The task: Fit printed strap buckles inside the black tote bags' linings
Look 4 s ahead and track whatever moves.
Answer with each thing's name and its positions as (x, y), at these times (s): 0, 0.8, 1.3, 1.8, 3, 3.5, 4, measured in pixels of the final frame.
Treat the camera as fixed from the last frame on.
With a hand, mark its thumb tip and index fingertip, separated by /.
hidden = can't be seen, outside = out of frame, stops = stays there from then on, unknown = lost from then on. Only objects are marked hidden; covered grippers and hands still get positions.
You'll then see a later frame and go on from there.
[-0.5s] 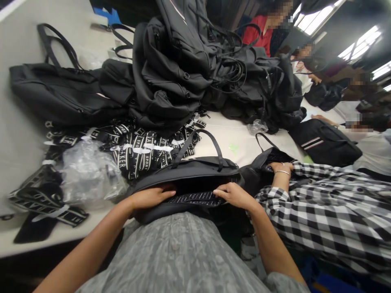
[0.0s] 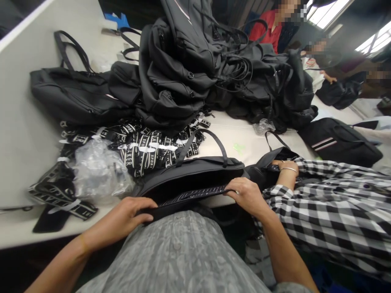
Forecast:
black tote bag with patterned lining: (189, 186) (191, 182) (221, 168) (217, 171) (194, 184) (210, 174) (211, 173)
left hand: (154, 216)/(158, 211) (166, 202)/(186, 195) unknown
right hand: (224, 191)/(223, 192) (225, 179)/(222, 179) (204, 169)/(205, 168) (243, 168)/(229, 166) (194, 184)/(196, 184) unknown

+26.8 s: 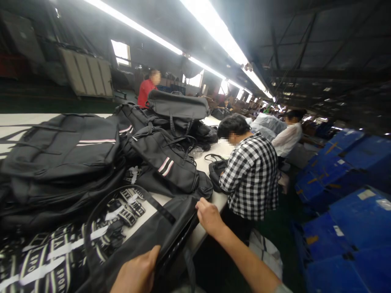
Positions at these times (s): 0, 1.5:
black tote bag with patterned lining: (150, 244) (128, 264)
right hand: (201, 209)/(196, 210) (186, 257)/(184, 267)

